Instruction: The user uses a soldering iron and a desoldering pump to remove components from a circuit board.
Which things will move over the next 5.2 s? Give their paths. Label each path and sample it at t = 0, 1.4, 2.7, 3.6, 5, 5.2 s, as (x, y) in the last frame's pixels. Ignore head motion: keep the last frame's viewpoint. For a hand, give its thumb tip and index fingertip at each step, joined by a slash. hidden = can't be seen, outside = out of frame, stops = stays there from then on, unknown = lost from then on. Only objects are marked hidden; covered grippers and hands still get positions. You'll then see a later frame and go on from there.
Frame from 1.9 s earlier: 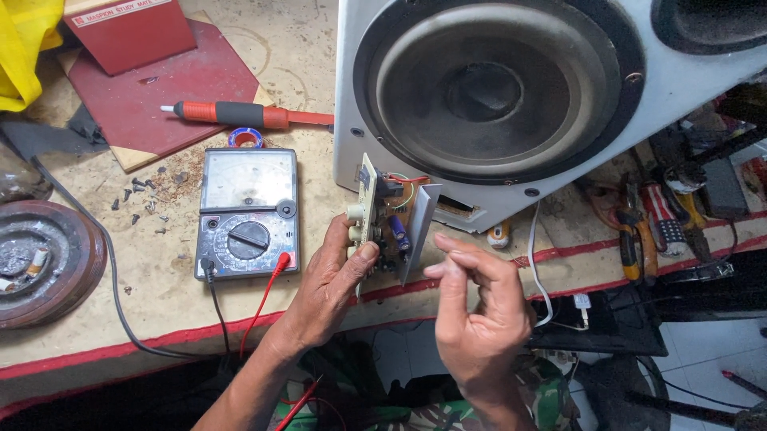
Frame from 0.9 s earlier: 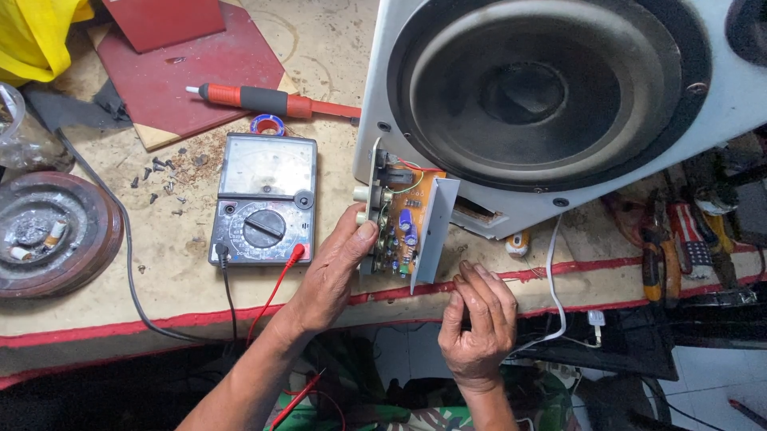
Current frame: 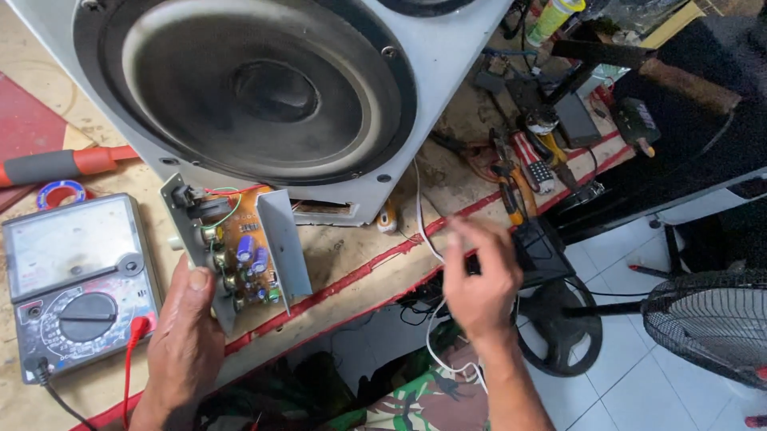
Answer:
amplifier circuit board with knobs: (237, 251) (241, 248) (273, 258) (286, 251) (296, 250) (295, 250)
orange-handled needle-nose pliers: (473, 157) hidden (443, 329) (317, 313) stops
left hand: (202, 270)/(226, 234) (203, 278)/(217, 280) (244, 287)/(263, 263) (264, 286)/(273, 262) (276, 285)/(280, 262) (276, 284)/(280, 263)
right hand: (450, 237)/(456, 220) (532, 187)/(533, 167) (460, 353)/(452, 333) (338, 311)/(306, 339) (339, 301)/(309, 319) (336, 300)/(309, 320)

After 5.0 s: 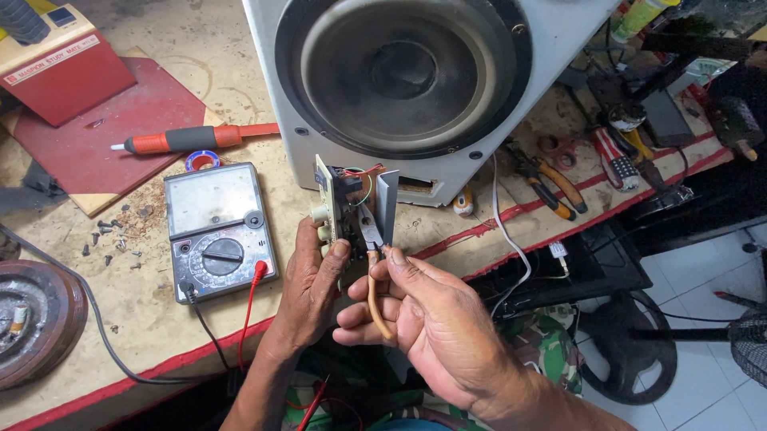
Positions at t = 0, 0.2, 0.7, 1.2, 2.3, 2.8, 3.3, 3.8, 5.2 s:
orange-handled needle-nose pliers: (376, 261) (375, 261) (376, 261) (379, 257) (426, 244) (405, 223) (397, 217) (398, 218) (394, 212)
left hand: (337, 242)/(341, 227) (338, 242)/(341, 227) (340, 242)/(341, 224) (339, 242)/(342, 224) (334, 240)/(338, 209) stops
right hand: (393, 255)/(365, 270) (390, 255)/(365, 270) (396, 257)/(363, 268) (397, 250)/(377, 276) (432, 268)/(426, 252) (403, 239)/(416, 246) (402, 228)/(419, 246) (424, 233)/(425, 248) (423, 233)/(431, 238)

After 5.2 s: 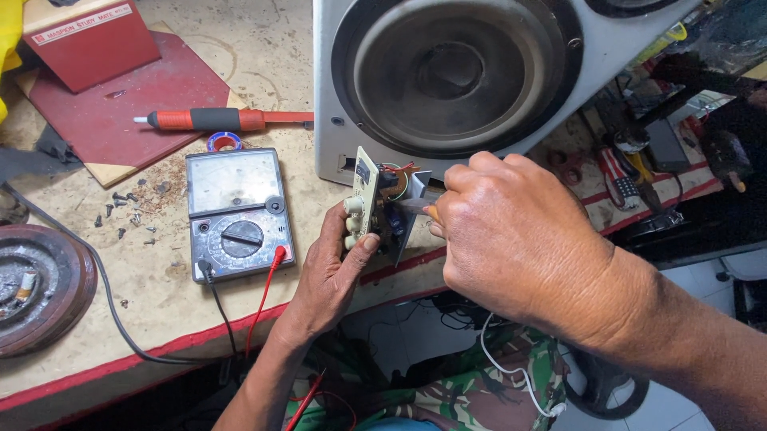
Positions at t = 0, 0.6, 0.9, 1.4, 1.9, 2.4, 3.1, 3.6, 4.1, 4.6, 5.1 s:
right hand: (460, 234)/(467, 239) (446, 208)/(492, 232) (450, 212)/(482, 224) (461, 241)/(462, 245) (460, 239)/(463, 240) (460, 240)/(460, 241) (454, 250)/(458, 241) (467, 237)/(474, 235) (469, 240)/(480, 238) (438, 244)/(448, 237) (457, 227)/(477, 232)

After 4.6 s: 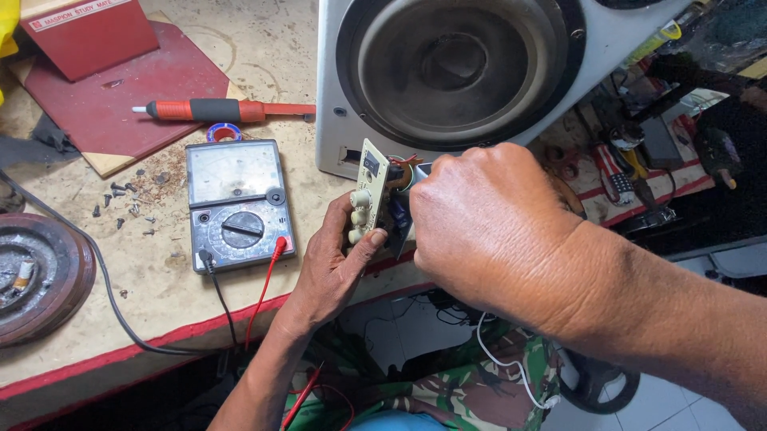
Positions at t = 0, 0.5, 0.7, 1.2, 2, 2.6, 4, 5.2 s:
orange-handled needle-nose pliers: (428, 198) (425, 194) (433, 207) (491, 243) (475, 267) (477, 269) (472, 268) (465, 269)
left hand: (377, 232)/(367, 196) (377, 230)/(367, 195) (374, 227)/(363, 196) (352, 214)/(361, 205) (346, 205)/(369, 197) stops
right hand: (439, 235)/(448, 229) (458, 217)/(477, 223) (468, 220)/(493, 245) (495, 262)/(521, 277) (472, 277)/(472, 275) (477, 279)/(471, 287) (470, 278)/(465, 286) (463, 277)/(456, 290)

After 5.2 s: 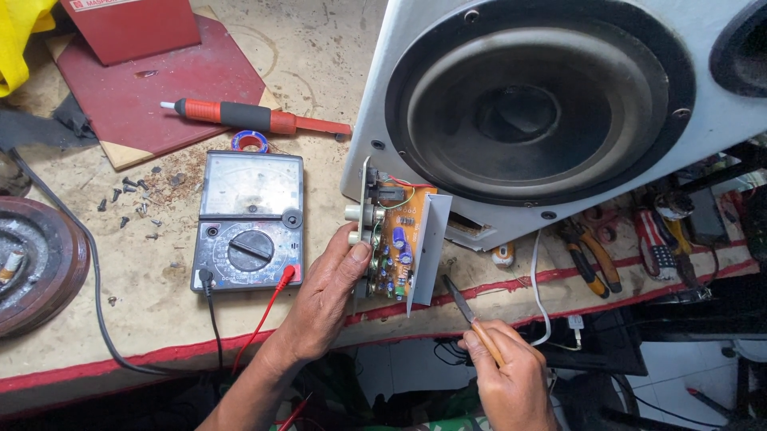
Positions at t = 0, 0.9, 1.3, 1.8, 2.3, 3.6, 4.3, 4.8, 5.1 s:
amplifier circuit board with knobs: (400, 239) (401, 239) (400, 240) (401, 240) (401, 240) (401, 240) (404, 241) (423, 243) (431, 243)
left hand: (360, 248)/(383, 235) (362, 246)/(385, 239) (362, 247)/(386, 239) (362, 246)/(386, 238) (363, 248)/(385, 238) (363, 248)/(386, 239) (373, 251)/(390, 243) (411, 287)/(407, 234) (429, 285)/(418, 230)

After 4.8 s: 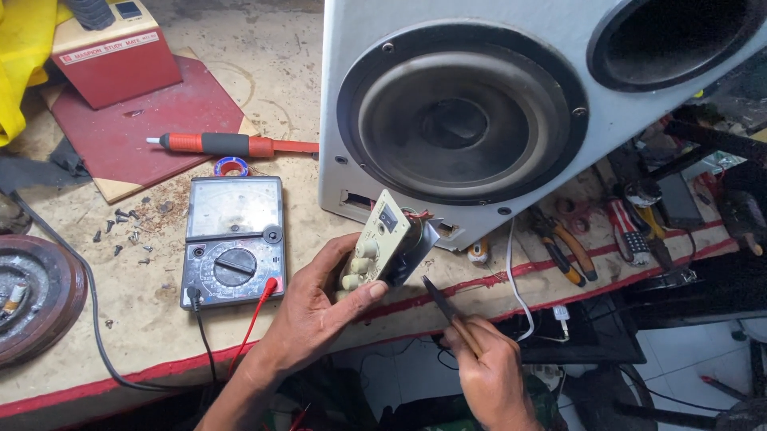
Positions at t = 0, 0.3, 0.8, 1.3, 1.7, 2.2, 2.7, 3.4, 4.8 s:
amplifier circuit board with knobs: (388, 245) (393, 244) (393, 236) (406, 262) (386, 255) (381, 252) (379, 246) (383, 244) (388, 218)
orange-handled needle-nose pliers: (457, 321) (456, 319) (454, 319) (458, 322) (459, 318) (471, 316) (477, 308) (478, 329) (455, 373)
tiny electronic component with wire leads: (428, 262) (428, 262) (428, 262) hidden hidden hidden hidden (444, 281) (363, 344)
left hand: (378, 287)/(375, 239) (393, 283)/(383, 234) (383, 263)/(389, 225) (395, 294)/(404, 247) (385, 282)/(394, 260) (361, 275)/(393, 256) (357, 265)/(395, 251) (367, 276)/(391, 251) (359, 345)/(370, 351)
right hand: (451, 330)/(444, 332) (452, 330)/(448, 328) (451, 329)/(445, 327) (450, 328)/(445, 320) (451, 325)/(448, 327) (465, 322)/(461, 322) (472, 314)/(461, 323) (473, 335)/(455, 346) (460, 384)/(449, 374)

